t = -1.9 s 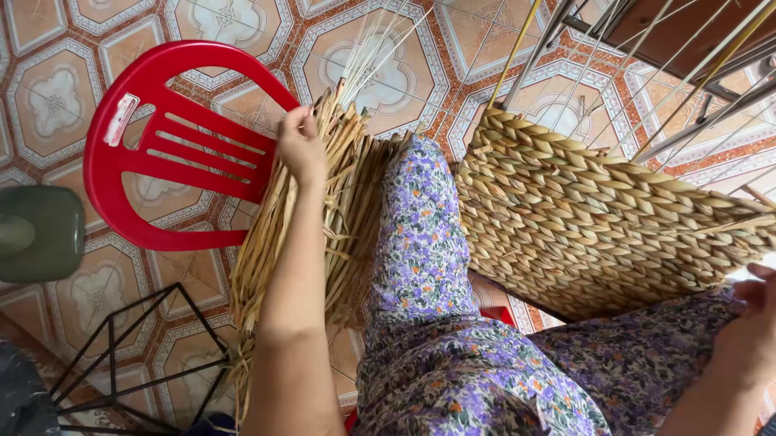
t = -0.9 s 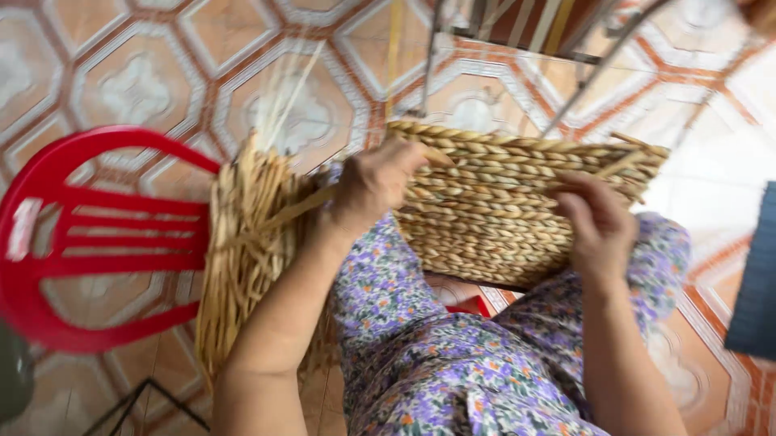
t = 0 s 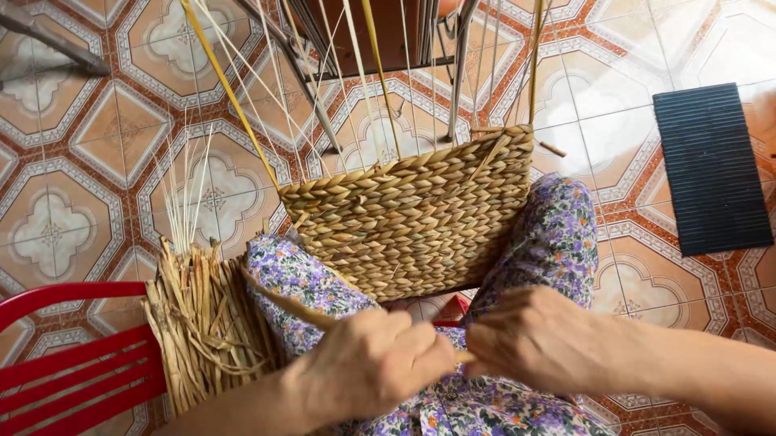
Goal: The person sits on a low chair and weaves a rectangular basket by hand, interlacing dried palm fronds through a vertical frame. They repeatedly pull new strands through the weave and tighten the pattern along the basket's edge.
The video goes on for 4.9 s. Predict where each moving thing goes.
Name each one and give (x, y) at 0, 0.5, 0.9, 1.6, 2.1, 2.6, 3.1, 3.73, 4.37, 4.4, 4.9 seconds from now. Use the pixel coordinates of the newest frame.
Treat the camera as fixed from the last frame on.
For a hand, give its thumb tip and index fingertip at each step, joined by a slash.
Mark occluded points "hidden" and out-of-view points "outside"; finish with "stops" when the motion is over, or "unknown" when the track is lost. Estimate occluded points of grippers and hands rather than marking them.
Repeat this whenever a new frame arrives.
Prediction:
woven basket on a yellow frame: (410, 206) (410, 206) (410, 206) (398, 220) (402, 208) (399, 210) (397, 209) (398, 210) (405, 211) stops
dried palm strand: (333, 327) (319, 355) (328, 339) (366, 201) (369, 192) (366, 188) (365, 193) (359, 209) (363, 207) (363, 208) (361, 191)
left hand: (437, 355)/(431, 352) (413, 370)/(404, 375) (378, 354)/(382, 341) (485, 159)/(485, 149) (492, 144)/(489, 134) (491, 136)/(481, 135) (464, 154)/(462, 145) (469, 126)/(469, 119) (434, 141)/(425, 139) (444, 141)/(432, 133) (450, 141)/(451, 127)
right hand: (472, 382)/(501, 357) (483, 400)/(505, 380) (455, 363)/(477, 342) (503, 137)/(503, 119) (512, 152)/(514, 148) (493, 158)/(498, 155) (516, 97)/(513, 104) (485, 129)/(486, 122) (478, 126)/(486, 124) (479, 124)/(486, 124) (472, 146)/(465, 129)

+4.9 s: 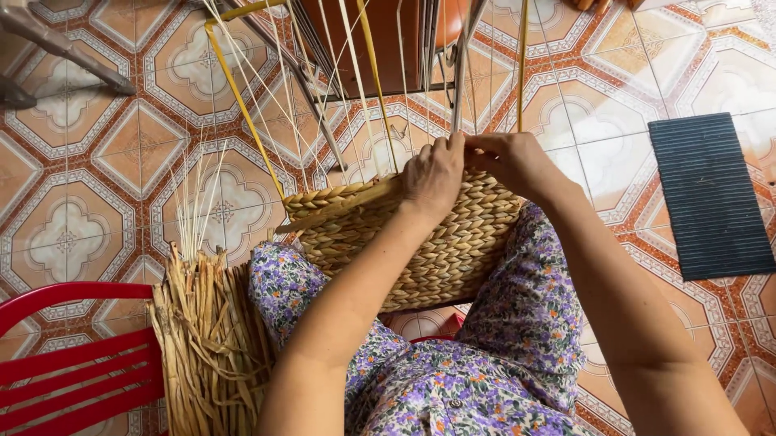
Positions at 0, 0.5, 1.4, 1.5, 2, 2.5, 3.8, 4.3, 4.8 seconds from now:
dried palm strand: (364, 200) (365, 166) (380, 46) (374, 51) (364, 178) (310, 174) (343, 201) (353, 208) (358, 204)
left hand: (451, 154)/(452, 141) (456, 164)/(452, 146) (440, 112)/(439, 116) (434, 114)/(436, 118) (424, 157)/(450, 153) (394, 126)/(385, 100) (430, 160)/(432, 149) (457, 160)/(457, 156) (429, 159)/(421, 159)
right hand: (472, 159)/(465, 143) (470, 142)/(471, 137) (468, 163)/(467, 140) (467, 151)/(468, 140) (466, 146)/(462, 136) (462, 152)/(454, 140) (451, 157)/(448, 146) (457, 146)/(457, 139) (453, 137)/(460, 135)

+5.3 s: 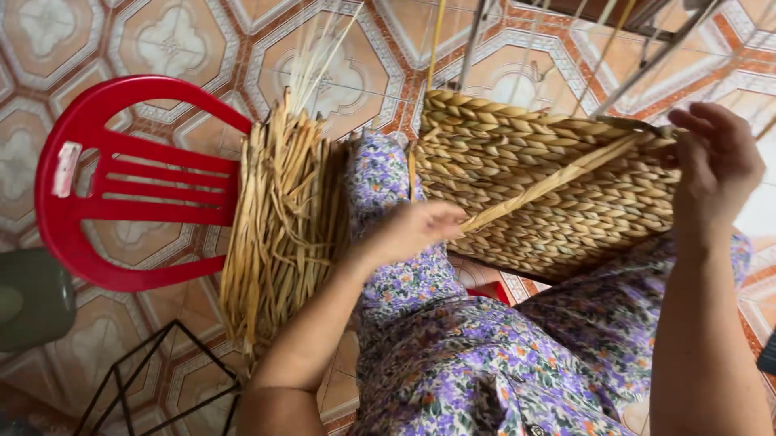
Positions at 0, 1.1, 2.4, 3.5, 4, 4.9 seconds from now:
woven basket on a yellow frame: (546, 176) (569, 175) (545, 182) stops
dried palm strand: (533, 194) (533, 194) (522, 200) (540, 62) (496, 116) (523, 138)
dried palm strand: hidden (287, 7) (534, 125) (487, 106) (466, 108) (540, 116)
left hand: (457, 229)/(459, 210) outside (631, 144)/(632, 135) (619, 122)/(621, 124) (631, 99)/(633, 63) (548, 128)/(540, 114)
right hand: (678, 137)/(682, 116) (701, 176)/(691, 170) (652, 162)/(662, 162) (641, 124)/(649, 123) (626, 123)/(615, 119) (598, 131)/(602, 123)

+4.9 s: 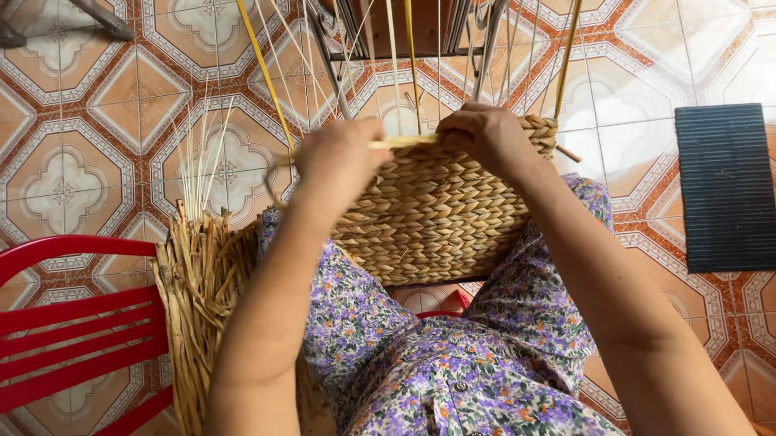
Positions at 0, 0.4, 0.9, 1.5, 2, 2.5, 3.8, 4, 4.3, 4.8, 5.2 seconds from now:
dried palm strand: (388, 163) (339, 154) (348, 183) (341, 188) (334, 24) outside (316, 176) (315, 172) (295, 174) (313, 170) (319, 166)
dried palm strand: (386, 144) (349, 61) (410, 58) (318, 118) (315, 116) (447, 232) (418, 221) (418, 221) (390, 152) (442, 47) (383, 192)
left hand: (392, 154)/(381, 145) (439, 145)/(434, 140) (428, 128)/(434, 111) (403, 160)/(410, 139) (419, 163)/(406, 146) (433, 176)/(426, 188) (395, 203)/(389, 216) (439, 198)/(410, 136) (392, 157)/(393, 140) (421, 132)/(419, 136) (370, 153)/(365, 148)
right hand: (442, 135)/(442, 127) (450, 124)/(456, 119) (443, 123)/(443, 125) (456, 109)/(451, 107) (433, 124)/(440, 122) (439, 112)/(448, 102) (522, 140)/(513, 132) (453, 135)/(443, 125) (415, 145)/(411, 132) (427, 127)/(426, 127) (416, 141)/(414, 137)

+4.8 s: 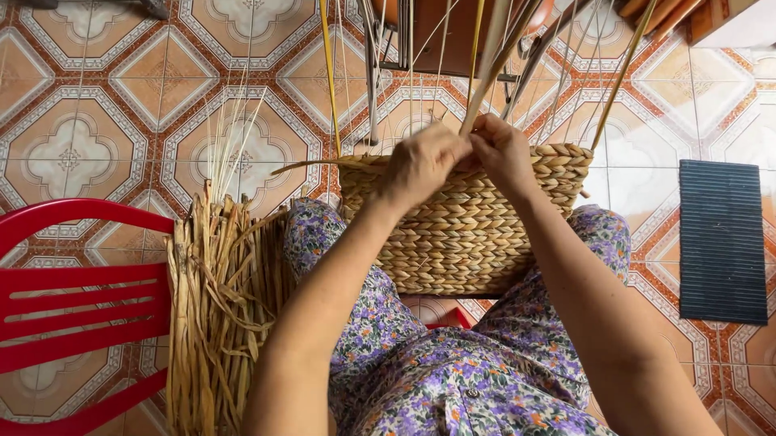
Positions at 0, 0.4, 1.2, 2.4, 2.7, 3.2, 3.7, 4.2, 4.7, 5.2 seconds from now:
dried palm strand: (352, 162) (355, 160) (335, 153) (316, 169) (312, 153) (315, 198) (314, 212) (280, 142) (467, 52) (362, 186)
dried palm strand: (497, 67) (416, 193) (371, 78) (406, 156) (381, 94) (439, 204) (344, 159) (376, 147) (384, 161) (313, 169)
left hand: (462, 141)/(457, 146) (407, 155)/(403, 150) (450, 149)/(429, 149) (395, 165)/(398, 160) (427, 159)/(412, 152) (420, 165)/(425, 150) (410, 183)/(394, 147) (390, 154)/(371, 140) (408, 135)/(408, 133) (359, 157)/(349, 159)
right hand: (465, 139)/(463, 139) (451, 150)/(449, 147) (440, 145)/(443, 140) (441, 134)/(438, 126) (417, 145)/(422, 136) (427, 143)/(423, 141) (418, 135)/(424, 128) (398, 155)/(396, 143) (411, 136)/(410, 134) (402, 133)/(405, 132)

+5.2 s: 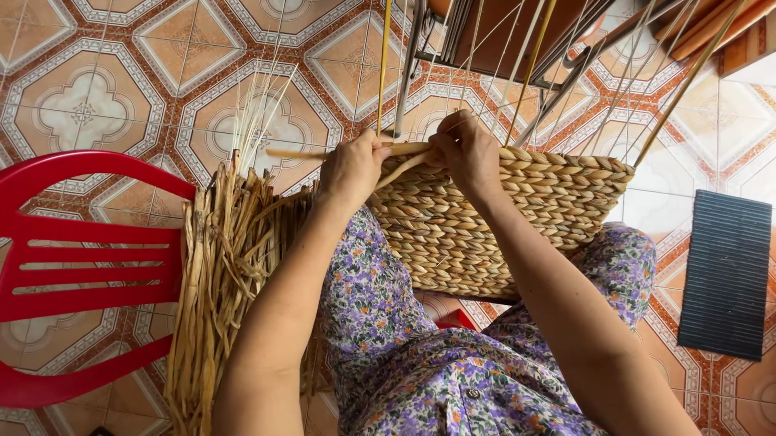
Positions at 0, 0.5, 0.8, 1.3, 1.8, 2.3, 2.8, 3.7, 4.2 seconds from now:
dried palm strand: (388, 178) (333, 144) (333, 118) (347, 118) (333, 150) (332, 148) (403, 86) (391, 153) (375, 118)
dried palm strand: (346, 154) (400, 147) (398, 104) (448, 101) (403, 149) (411, 150) (386, 150) (331, 149) (329, 143)
left hand: (389, 149)/(378, 149) (401, 155)/(398, 148) (428, 141)/(416, 139) (426, 141)/(421, 139) (394, 141)/(381, 141) (390, 143)/(399, 132) (411, 120)/(405, 125) (378, 143)/(369, 137) (368, 131)/(369, 113)
right hand: (439, 130)/(443, 130) (423, 148)/(421, 135) (427, 140)/(434, 137) (440, 134)/(441, 133) (431, 141)/(426, 134) (441, 123)/(442, 123) (418, 135)/(421, 131) (416, 130)/(421, 126) (395, 137)/(397, 129)

